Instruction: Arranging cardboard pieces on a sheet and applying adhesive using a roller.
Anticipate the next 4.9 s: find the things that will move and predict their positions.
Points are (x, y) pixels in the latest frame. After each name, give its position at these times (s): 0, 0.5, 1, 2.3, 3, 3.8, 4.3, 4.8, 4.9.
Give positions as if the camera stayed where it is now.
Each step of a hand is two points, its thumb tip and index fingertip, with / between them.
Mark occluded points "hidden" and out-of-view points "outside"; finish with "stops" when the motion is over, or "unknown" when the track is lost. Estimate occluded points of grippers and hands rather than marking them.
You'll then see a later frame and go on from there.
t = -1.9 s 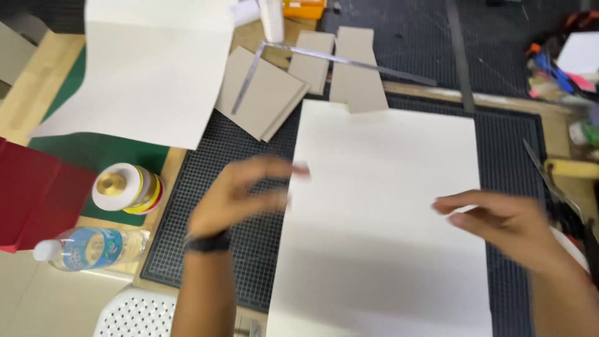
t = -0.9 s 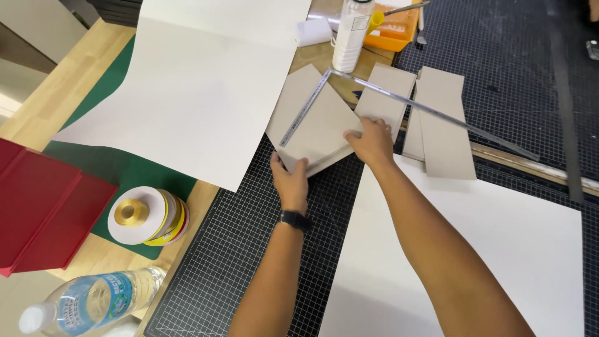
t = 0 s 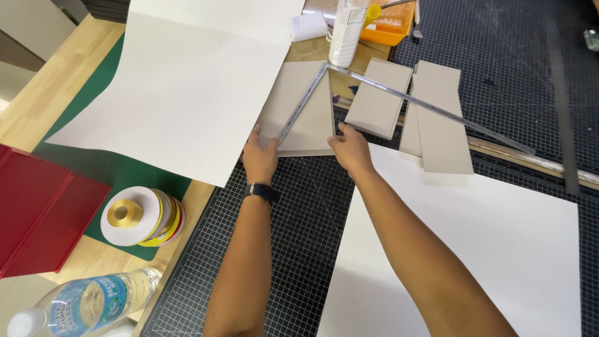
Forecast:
large grey cardboard panel: (298, 106) (293, 106) (295, 152) (435, 295) stops
narrow grey cardboard strip: (442, 120) (442, 120) (442, 120) (442, 120) (435, 114) (449, 110) (487, 121) (575, 201) (584, 234)
left hand: (275, 139)/(257, 126) (264, 145)/(254, 138) (258, 203)/(232, 186) (387, 310)/(380, 274) (403, 271)/(401, 249) (404, 274)/(402, 250) (405, 282)/(404, 253) (442, 210)/(450, 189) (445, 199)/(458, 173)
right hand: (332, 137)/(343, 125) (332, 139)/(341, 125) (345, 186)/(350, 165) (426, 167)/(476, 145) (406, 148)/(456, 119) (431, 138)/(472, 112) (496, 142)/(514, 120) outside outside

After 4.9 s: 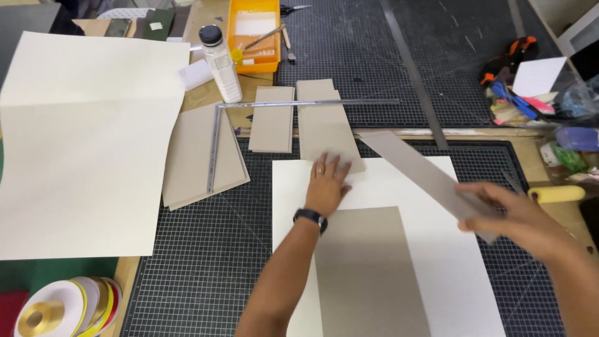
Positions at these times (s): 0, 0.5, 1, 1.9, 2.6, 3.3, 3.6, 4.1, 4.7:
narrow grey cardboard strip: (432, 183) (438, 257) (374, 294) (290, 276) (298, 279) (309, 276) (304, 278) stops
narrow grey cardboard strip: hidden hidden outside (510, 324) outside outside outside outside (522, 332)
left hand: (349, 186)/(350, 161) (356, 178)/(351, 161) outside/(383, 285) (277, 291)/(258, 270) (282, 297)/(267, 271) (295, 294)/(279, 270) (290, 296)/(273, 272) (292, 293)/(272, 271) (311, 295)/(294, 269)
right hand: (456, 222)/(456, 190) outside/(455, 288) outside/(397, 320) (436, 315)/(460, 284) (479, 322)/(496, 290) (475, 325)/(491, 291) (488, 326)/(505, 293) (481, 328)/(496, 294) (473, 322)/(491, 292)

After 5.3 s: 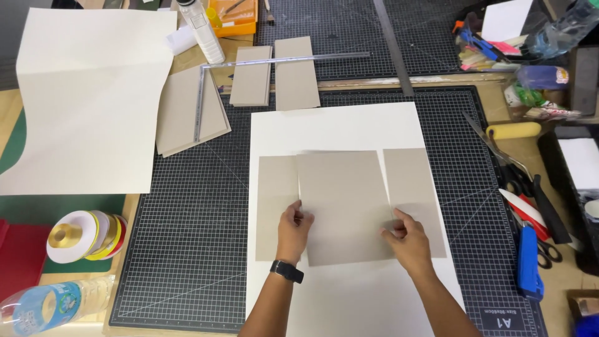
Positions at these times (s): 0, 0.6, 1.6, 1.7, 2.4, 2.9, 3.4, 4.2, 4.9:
large grey cardboard panel: (345, 206) (366, 210) (342, 201) (341, 202) (347, 204) stops
narrow grey cardboard strip: (278, 207) (278, 207) (277, 205) (277, 205) (280, 203) (281, 203) (282, 204) (278, 205) (256, 198)
narrow grey cardboard strip: (413, 201) (413, 201) (413, 201) (413, 201) (406, 197) (407, 197) (408, 196) (417, 182) (438, 187)
left hand: (312, 216)/(300, 205) (305, 205)/(316, 207) (300, 221)/(286, 200) (300, 221)/(286, 201) (303, 221)/(290, 198) (304, 223)/(285, 197) (296, 225)/(267, 194) (287, 214)/(292, 188) (248, 196)/(245, 176)
right hand: (382, 232)/(397, 213) (422, 210)/(412, 192) (382, 222)/(389, 202) (381, 226)/(389, 204) (398, 230)/(438, 204) (399, 231)/(435, 203) (398, 236)/(434, 206) (425, 221)/(420, 200) (460, 210)/(464, 198)

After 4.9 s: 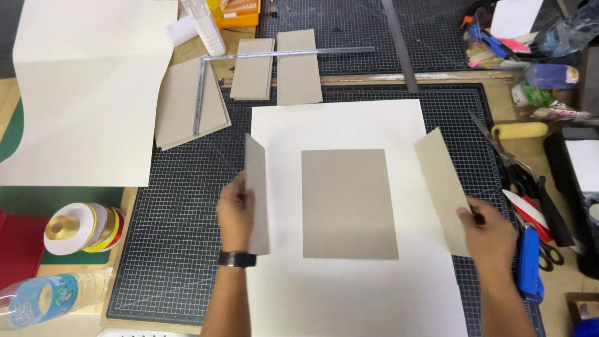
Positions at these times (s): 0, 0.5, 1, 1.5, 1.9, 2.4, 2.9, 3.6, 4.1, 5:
large grey cardboard panel: (347, 203) (347, 203) (347, 203) (363, 201) (349, 204) stops
narrow grey cardboard strip: (256, 195) (270, 204) (264, 208) (264, 208) (267, 204) (279, 204) (283, 201) stops
narrow grey cardboard strip: (446, 191) (430, 204) (422, 207) (422, 207) (422, 207) (425, 212) (427, 211) (419, 205) stops
left hand: (248, 193)/(245, 172) (270, 204)/(260, 188) (315, 216)/(296, 198) (300, 189)/(301, 188) (280, 205)/(269, 190) (295, 210)/(281, 192) (305, 213)/(286, 192) (304, 214)/(285, 193) (303, 215)/(281, 194) (312, 178)/(303, 150)
right hand: (463, 211)/(468, 200) (452, 220)/(463, 204) (382, 218)/(399, 199) (426, 194)/(422, 183) (390, 215)/(399, 199) (407, 230)/(453, 209) (429, 220)/(453, 202) (425, 216)/(444, 198) stops

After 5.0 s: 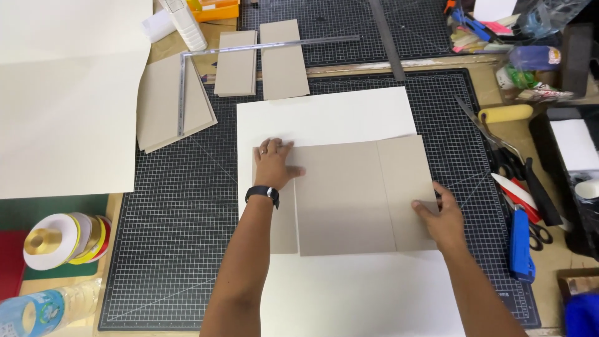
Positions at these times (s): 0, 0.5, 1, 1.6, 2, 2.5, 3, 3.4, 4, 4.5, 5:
white roller with yellow handle: (588, 188) (588, 188) (588, 188) (588, 188) (588, 188) (588, 188) (588, 188) outside outside outside outside
left hand: (303, 173)/(292, 144) (294, 192)/(271, 164) (291, 195)/(269, 176) (291, 195)/(268, 178) (297, 196)/(272, 176) (375, 206)/(365, 169) (394, 211)/(390, 176) (533, 258)/(537, 232) outside outside outside
right hand: (417, 203)/(435, 185) (416, 204)/(435, 186) (418, 204)/(440, 187) (418, 203)/(437, 185) (414, 204)/(433, 187) (412, 202)/(431, 185) (517, 217)/(549, 199) outside outside outside outside

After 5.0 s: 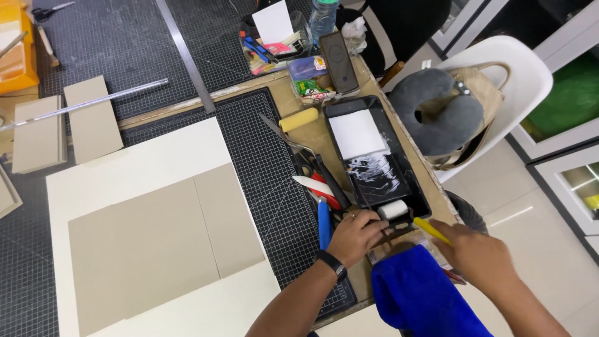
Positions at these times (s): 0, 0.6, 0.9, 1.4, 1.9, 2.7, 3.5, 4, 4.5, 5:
yellow roller with black handle: (299, 120) (299, 120) (303, 114) (357, 138) (377, 175) (359, 132) (374, 172) (358, 141) (383, 181) (372, 161)
left hand: (380, 230)/(386, 223) (393, 233)/(391, 229) (393, 235)/(386, 232) (394, 241)/(391, 227) (394, 241)/(396, 233) (396, 240)/(398, 237) (385, 241)/(391, 231) stops
right hand: (434, 242)/(431, 221) (324, 196)/(320, 167) (321, 172)/(329, 160) (395, 192)/(390, 175) (423, 215)/(419, 207) (394, 170)/(387, 162) (417, 199)/(416, 199) (401, 178)/(394, 168) (437, 204)/(427, 193) (415, 189)/(411, 175)

